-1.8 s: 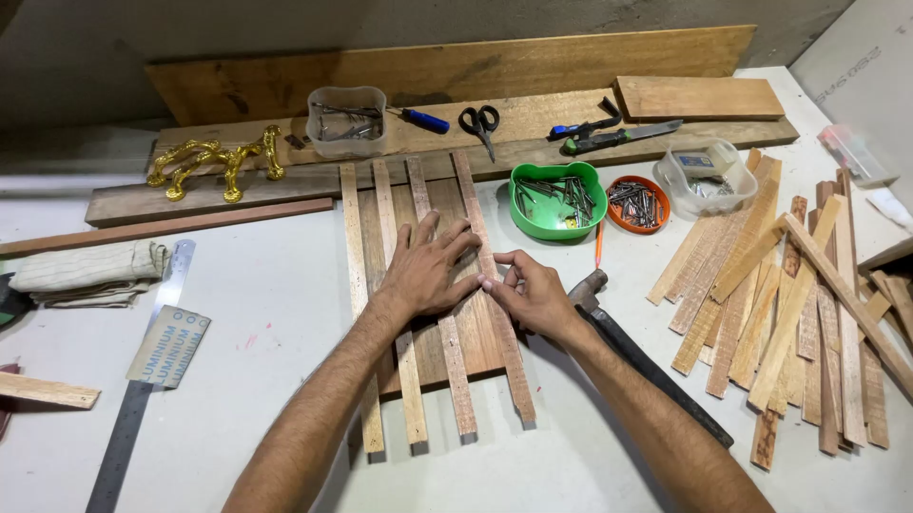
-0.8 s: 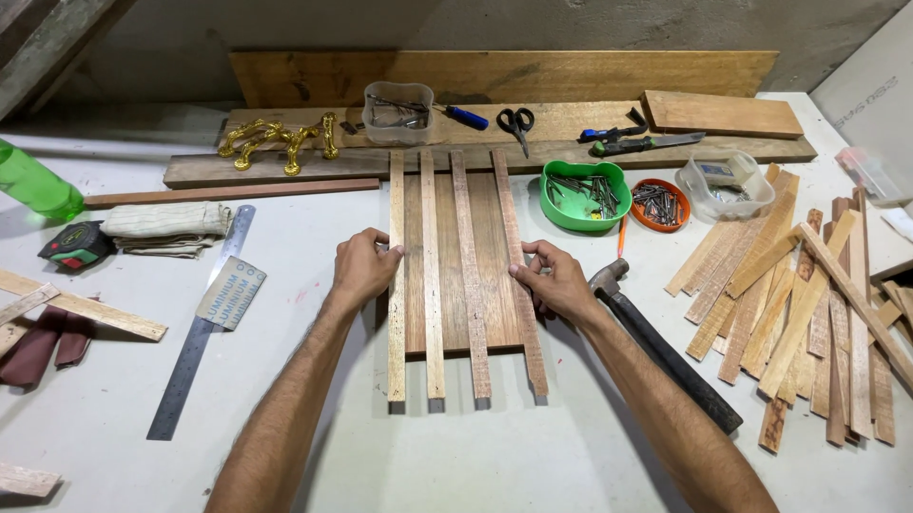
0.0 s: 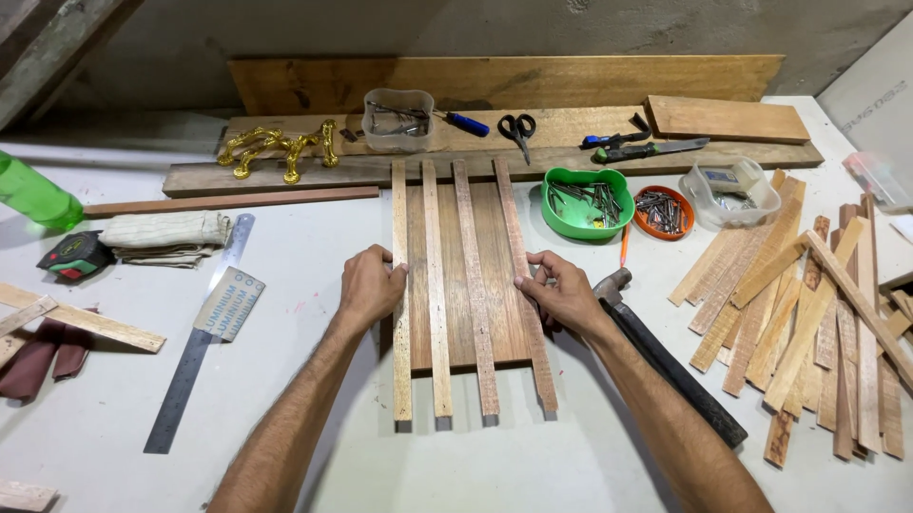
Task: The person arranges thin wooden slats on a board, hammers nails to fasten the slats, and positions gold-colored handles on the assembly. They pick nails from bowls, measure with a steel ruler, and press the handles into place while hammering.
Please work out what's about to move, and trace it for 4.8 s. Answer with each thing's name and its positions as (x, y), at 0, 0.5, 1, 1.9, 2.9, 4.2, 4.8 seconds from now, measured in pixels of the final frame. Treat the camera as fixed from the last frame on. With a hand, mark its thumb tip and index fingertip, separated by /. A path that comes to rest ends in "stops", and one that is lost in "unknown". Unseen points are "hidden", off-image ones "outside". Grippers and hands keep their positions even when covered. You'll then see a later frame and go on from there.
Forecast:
small steel nail: hidden hidden hidden hidden hidden (659, 222) (678, 216)
left hand: (402, 269)/(389, 262) (402, 271)/(389, 267) (469, 264)/(460, 226) (513, 266)/(513, 229) (592, 233)/(605, 192) (634, 205)/(648, 184) (672, 229)/(679, 217)
right hand: (519, 280)/(525, 262) (519, 280)/(526, 262) (516, 285)/(526, 266) (516, 283)/(527, 257) (636, 258)/(638, 255) (669, 220)/(667, 224) (667, 224)/(677, 241)

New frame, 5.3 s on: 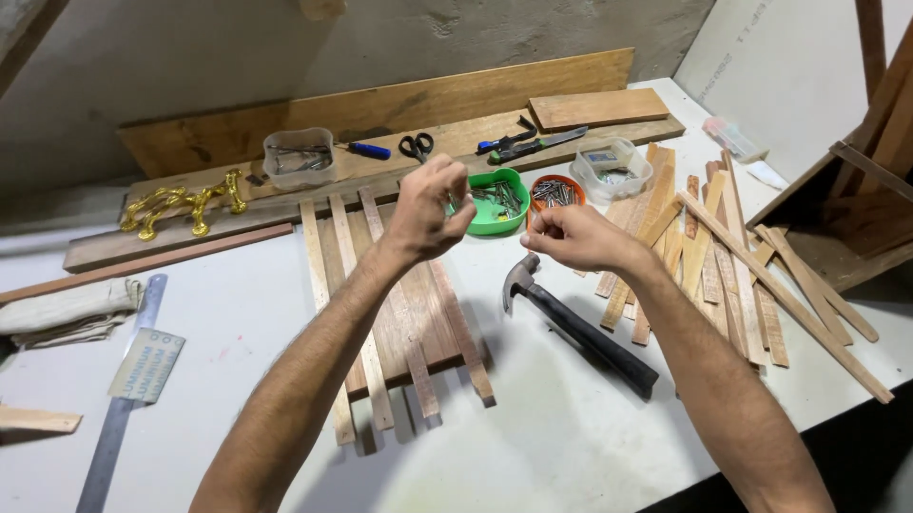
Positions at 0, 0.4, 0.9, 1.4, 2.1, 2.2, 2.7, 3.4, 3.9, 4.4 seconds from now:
claw hammer with black handle: (573, 326) (571, 329) (548, 307) (472, 269) (457, 269) stops
small steel nail: (468, 201) (414, 208) (379, 207) (413, 232) (408, 231) (409, 231) (404, 198) (404, 207) (404, 209) hidden
left hand: (467, 198)/(457, 199) (412, 210)/(401, 210) (379, 212)/(379, 209) (396, 257)/(407, 243) (400, 254)/(404, 231) (400, 253)/(405, 232) (403, 197)/(404, 193) (404, 208)/(402, 206) (404, 211)/(399, 208) (405, 228)/(396, 195)
right hand: (525, 241)/(538, 249) (538, 318)/(552, 297) (504, 276)/(520, 288) (437, 240)/(437, 238) (418, 253)/(425, 236) (420, 255)/(427, 235) (420, 253)/(428, 235) (420, 253)/(429, 234) (418, 245)/(431, 241) (428, 247)/(436, 238)

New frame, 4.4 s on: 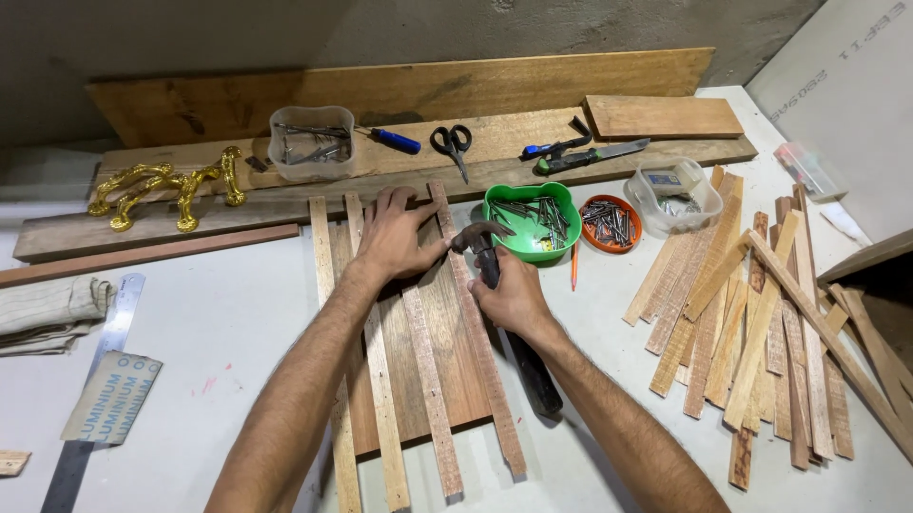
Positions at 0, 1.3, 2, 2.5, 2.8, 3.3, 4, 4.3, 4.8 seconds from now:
claw hammer with black handle: (511, 316) (534, 238) (589, 313) (602, 343) (615, 357) stops
folded sandpaper with blue print: (113, 398) (113, 398) (113, 398) (113, 398) (106, 407) (95, 424) (106, 416) (178, 397) (368, 400)
left hand: (443, 248)/(435, 206) (450, 257)/(438, 203) (449, 253)/(438, 205) (335, 240)/(329, 220) (152, 298)/(129, 288) outside/(7, 487) outside (76, 485)/(79, 451) (287, 450)/(255, 418)
right hand: (472, 281)/(481, 269) (503, 196)/(508, 181) (543, 303)/(551, 289) (537, 311)/(549, 294) (357, 341)/(366, 320) (109, 437)/(118, 363) (129, 426)/(154, 413) (196, 426)/(218, 411) (385, 451)/(394, 341)

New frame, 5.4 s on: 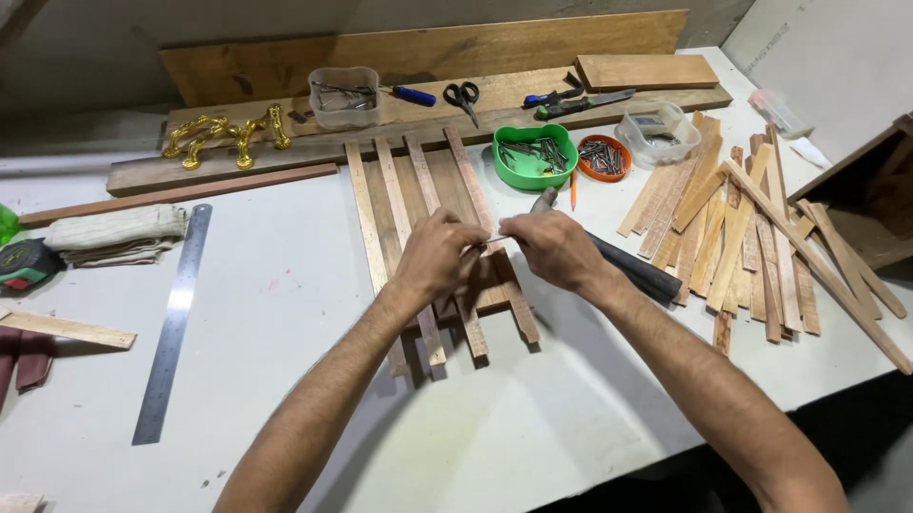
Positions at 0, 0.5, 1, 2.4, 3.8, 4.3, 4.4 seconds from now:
folded sandpaper with blue print: (492, 241) (483, 244) (464, 185) (456, 173) (252, 249) (264, 272) (261, 270)
steel ruler: (174, 321) (174, 321) (174, 321) (174, 321) (174, 321) (163, 272) (163, 272)
left hand: (483, 257)/(487, 246) (468, 266)/(467, 260) (450, 193)/(454, 192) (458, 174)/(448, 169) (197, 251)/(183, 249) (182, 270)/(149, 270) (182, 268)/(170, 271)
right hand: (517, 236)/(505, 229) (511, 259)/(489, 237) (488, 189)/(469, 179) (478, 171)/(460, 165) (258, 230)/(257, 227) (259, 252)/(268, 236) (260, 258)/(264, 237)

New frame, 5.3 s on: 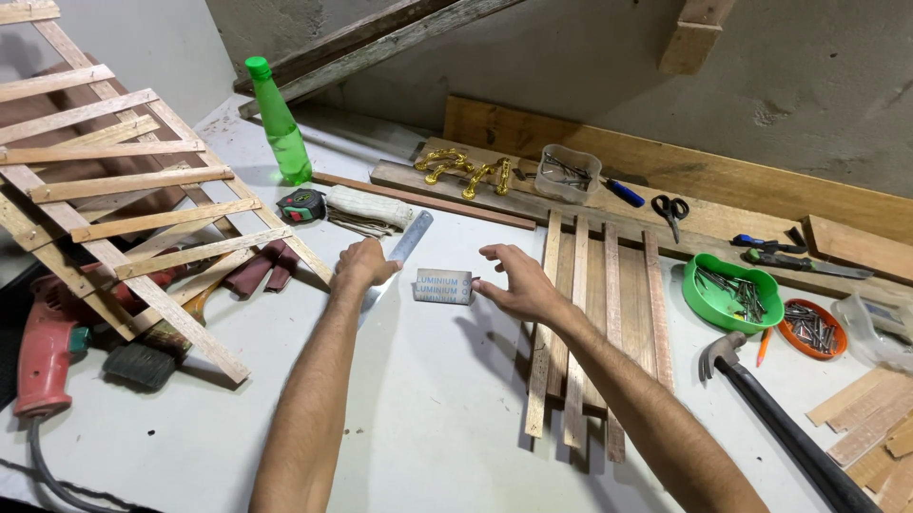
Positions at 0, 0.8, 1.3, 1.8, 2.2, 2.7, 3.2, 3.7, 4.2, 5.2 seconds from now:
steel ruler: (379, 279) (370, 300) (372, 297) (445, 220) (677, 283) (787, 353) (758, 362) (752, 366) (775, 345) (421, 339)
left hand: (402, 268)/(382, 266) (379, 313)/(356, 296) (377, 313)/(360, 296) (417, 237)/(407, 229) (616, 293)/(604, 284) (645, 336)/(639, 330) (636, 349)/(617, 326) (635, 351)/(616, 328) (638, 328)/(620, 307) (397, 356)/(395, 335)
right hand: (473, 287)/(483, 255) (406, 288)/(408, 270) (403, 290)/(409, 271) (505, 236)/(511, 199) (644, 283)/(657, 286) (780, 352)/(799, 363) (737, 355)/(760, 370) (729, 358)/(757, 377) (743, 339)/(768, 353) (439, 345)/(442, 321)

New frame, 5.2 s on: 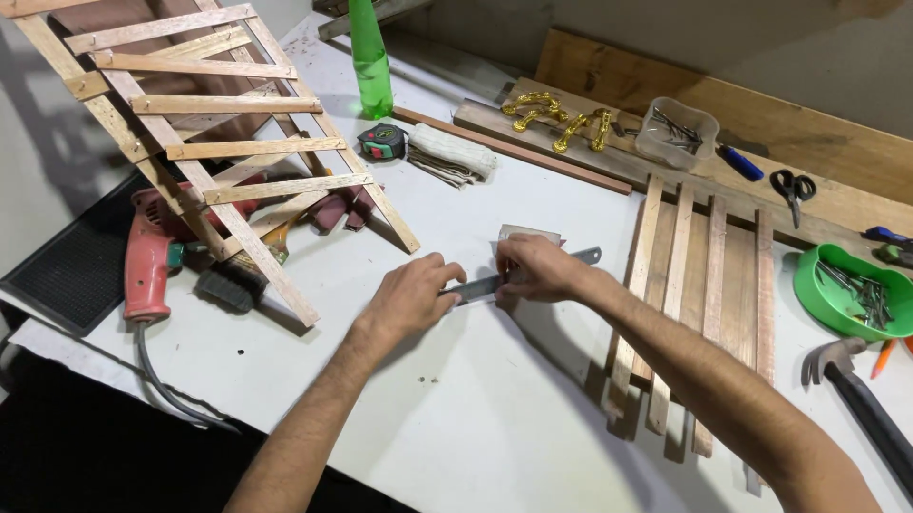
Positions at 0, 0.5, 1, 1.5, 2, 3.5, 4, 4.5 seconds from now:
ornate gold handle: (572, 125) (572, 125) (572, 125) (578, 123) (630, 105) (770, 311) (754, 316) (759, 314)
left hand: (459, 301)/(458, 280) (495, 251)/(491, 224) (565, 161)/(550, 154) (571, 137)/(558, 130) (625, 114)/(613, 103) (728, 317)/(745, 275) (735, 318)/(739, 280) (744, 330)/(754, 283)
right hand: (501, 296)/(506, 272) (546, 253)/(554, 242) (597, 167)/(610, 163) (626, 162)/(633, 159) (704, 121)/(720, 99) (793, 299)/(786, 307) (776, 301)/(771, 310) (780, 303)/(775, 311)

